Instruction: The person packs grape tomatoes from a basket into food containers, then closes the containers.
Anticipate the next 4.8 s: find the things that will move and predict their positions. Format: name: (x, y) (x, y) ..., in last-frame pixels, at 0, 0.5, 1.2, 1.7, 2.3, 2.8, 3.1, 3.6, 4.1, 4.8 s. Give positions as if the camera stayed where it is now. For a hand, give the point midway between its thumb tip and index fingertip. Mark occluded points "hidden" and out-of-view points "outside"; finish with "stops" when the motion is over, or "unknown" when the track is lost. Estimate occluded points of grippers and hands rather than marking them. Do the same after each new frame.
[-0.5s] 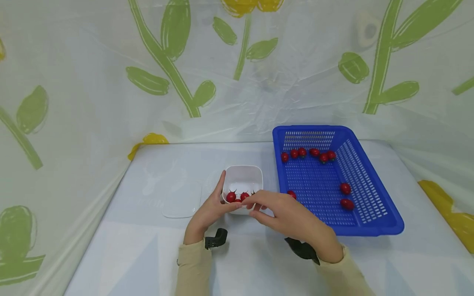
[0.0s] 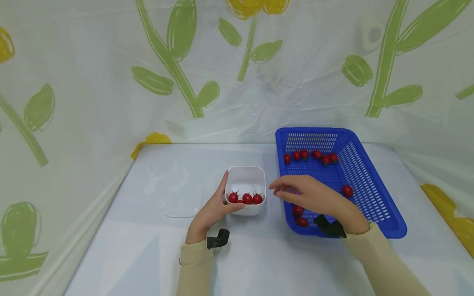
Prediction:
red grape tomato: (294, 197) (294, 197) (294, 197) (296, 199) (301, 181) (304, 166) (296, 166) (287, 169) (274, 176) (267, 178)
right hand: (272, 193) (291, 187) (291, 198) (292, 202) (297, 184) (298, 169) (291, 164) (281, 172) (269, 176) (260, 178)

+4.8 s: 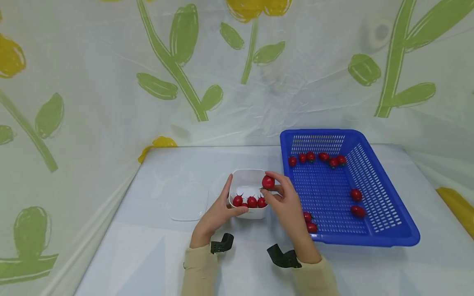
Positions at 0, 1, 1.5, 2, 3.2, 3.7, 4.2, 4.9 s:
red grape tomato: (268, 183) (258, 186) (260, 188) (253, 186) stops
right hand: (263, 181) (255, 187) (256, 188) (256, 190) (251, 193) (253, 206) (268, 206) (323, 190)

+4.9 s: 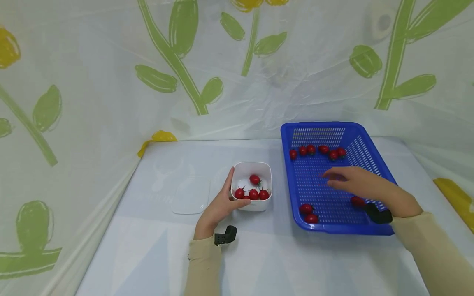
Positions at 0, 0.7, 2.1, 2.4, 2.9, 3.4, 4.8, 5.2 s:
red grape tomato: hidden hidden (349, 177) (346, 171) (326, 168) (306, 169) (261, 180) (260, 181)
right hand: (324, 182) (347, 182) (343, 180) (341, 175) (319, 171) (303, 168) (257, 181) (256, 181)

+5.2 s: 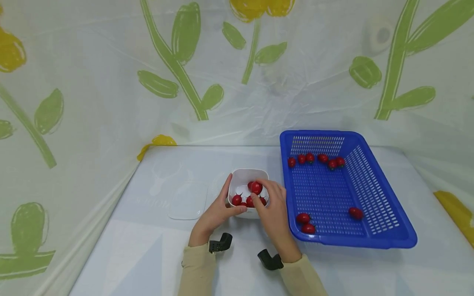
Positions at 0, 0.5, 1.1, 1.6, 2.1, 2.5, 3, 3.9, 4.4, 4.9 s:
red grape tomato: (256, 187) (252, 201) stops
right hand: (253, 187) (256, 190) (254, 192) (251, 191) (241, 204) (238, 215) (253, 216) (295, 181) (324, 166) (328, 165)

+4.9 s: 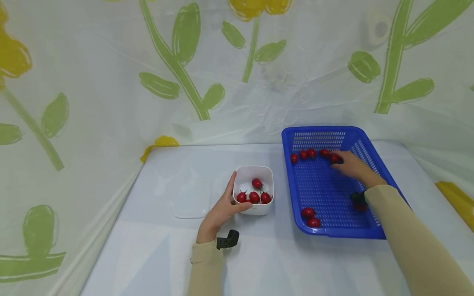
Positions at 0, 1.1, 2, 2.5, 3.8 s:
red grape tomato: (335, 159) (331, 167) (323, 157) (308, 168) (268, 174)
right hand: (330, 160) (328, 169) (317, 157) (306, 168) (265, 175)

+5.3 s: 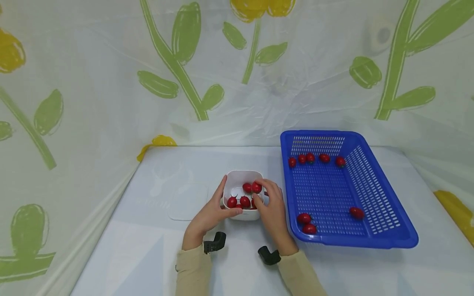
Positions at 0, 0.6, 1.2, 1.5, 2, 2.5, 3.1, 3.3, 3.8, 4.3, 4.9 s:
right hand: (253, 187) (255, 188) (256, 184) (256, 181) (261, 187) (290, 199) (331, 198) (336, 199) (341, 203) (341, 208) (336, 199)

